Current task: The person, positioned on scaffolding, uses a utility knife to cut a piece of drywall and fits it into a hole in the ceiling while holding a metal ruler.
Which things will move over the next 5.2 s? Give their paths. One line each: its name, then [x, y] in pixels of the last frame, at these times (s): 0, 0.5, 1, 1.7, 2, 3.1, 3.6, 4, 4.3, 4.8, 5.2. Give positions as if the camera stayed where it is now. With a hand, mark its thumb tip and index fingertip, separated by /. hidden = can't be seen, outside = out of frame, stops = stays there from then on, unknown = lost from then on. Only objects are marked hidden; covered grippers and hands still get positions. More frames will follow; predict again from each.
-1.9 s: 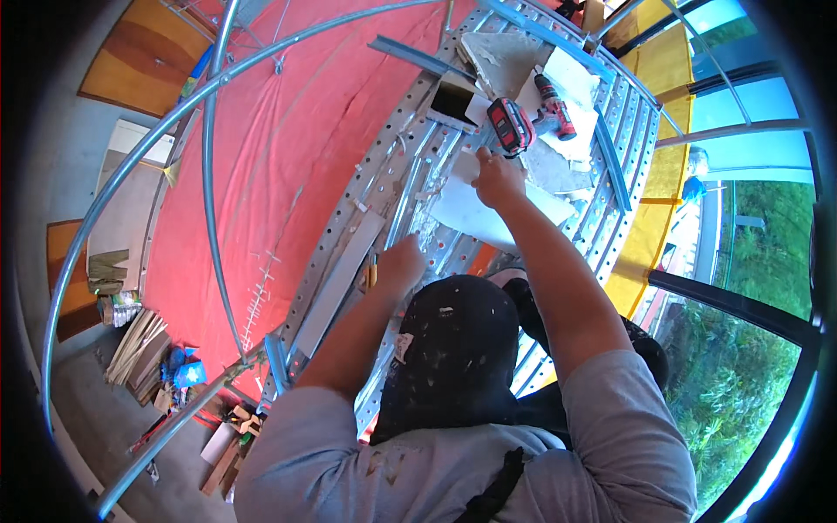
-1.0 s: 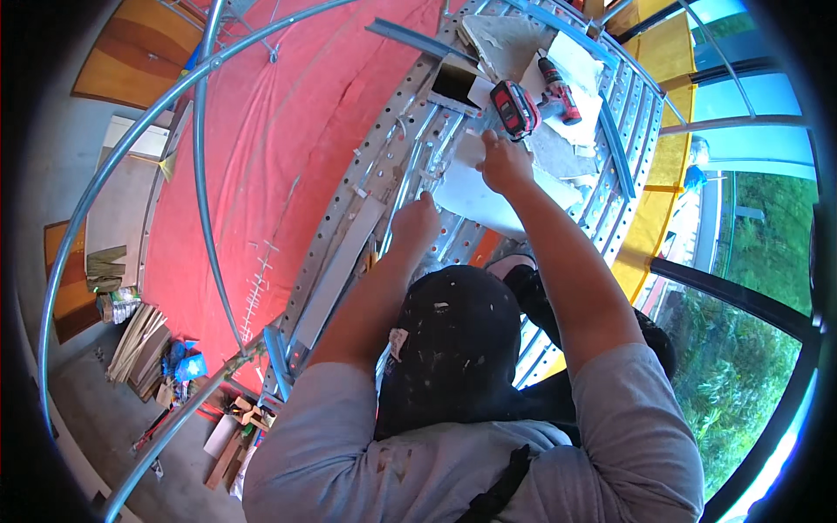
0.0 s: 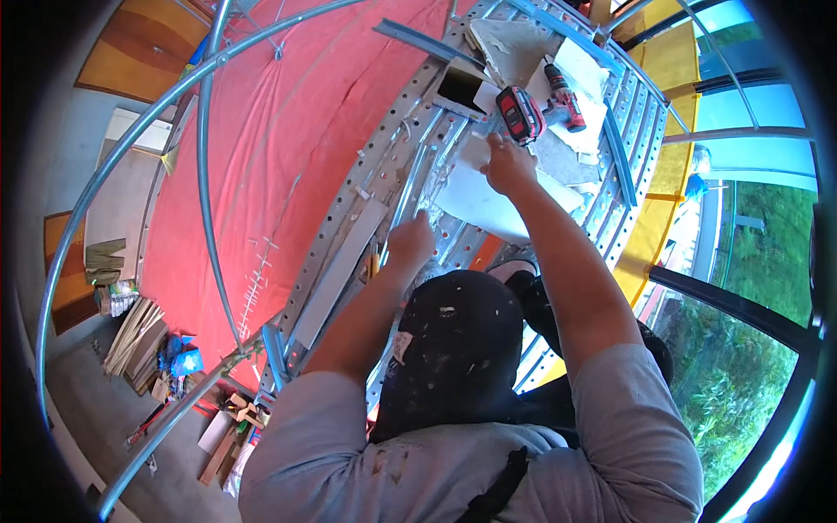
blue-handled hand saw: [429, 199] [440, 185] [430, 219] [431, 217] [431, 187] [426, 212] [430, 220] [425, 217] [427, 228] [416, 225] [424, 228]
left hand: [427, 222]/[422, 214] [429, 218]/[425, 212] [425, 244]/[419, 239] [426, 240]/[423, 234] [426, 215]/[423, 210] [420, 232]/[418, 227] [419, 244]/[416, 239] [420, 240]/[416, 236] [421, 248]/[417, 241] stops

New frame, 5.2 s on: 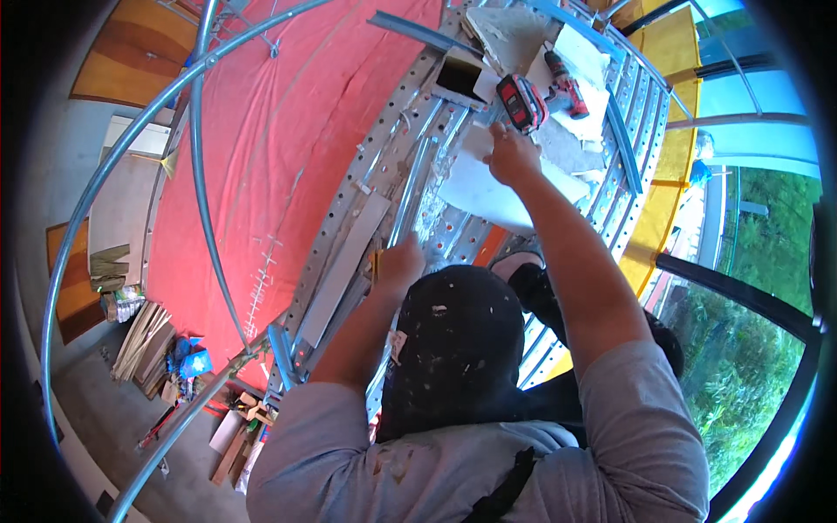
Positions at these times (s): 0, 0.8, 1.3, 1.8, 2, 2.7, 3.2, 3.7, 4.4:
white drywall piece: [500, 195] [490, 193] [521, 184] [642, 227] [637, 233] [623, 213] [631, 213] [623, 233] [568, 246]
blue-handled hand saw: [420, 222] [419, 204] [391, 281] hidden hidden hidden hidden hidden [393, 306]
left hand: [411, 245]/[409, 240] [415, 234]/[412, 229] [385, 294]/[373, 292] [599, 115]/[561, 99] [627, 140]/[587, 114] [523, 65]/[491, 77] [601, 127]/[587, 103] [608, 117]/[598, 105] [360, 274]/[348, 266]
right hand: [484, 158]/[490, 130] [480, 158]/[485, 133] [543, 148]/[568, 114] [711, 177]/[713, 169] [708, 194]/[702, 181] [689, 176]/[691, 173] [693, 183]/[695, 174] [680, 189]/[689, 181] [590, 211]/[603, 197]

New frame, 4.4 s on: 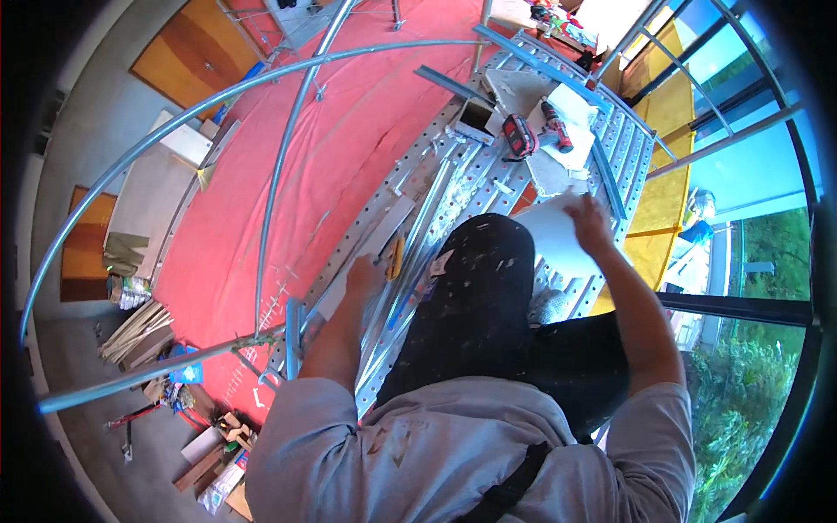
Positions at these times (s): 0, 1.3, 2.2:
white drywall piece: [556, 237] [504, 210] [514, 215]
yellow utility knife: [396, 258] [445, 221] [431, 229]
left hand: [386, 257]/[377, 253] [450, 224]/[444, 218] [429, 226]/[427, 222]
right hand: [570, 205]/[582, 197] [508, 188]/[505, 184] [505, 201]/[508, 184]

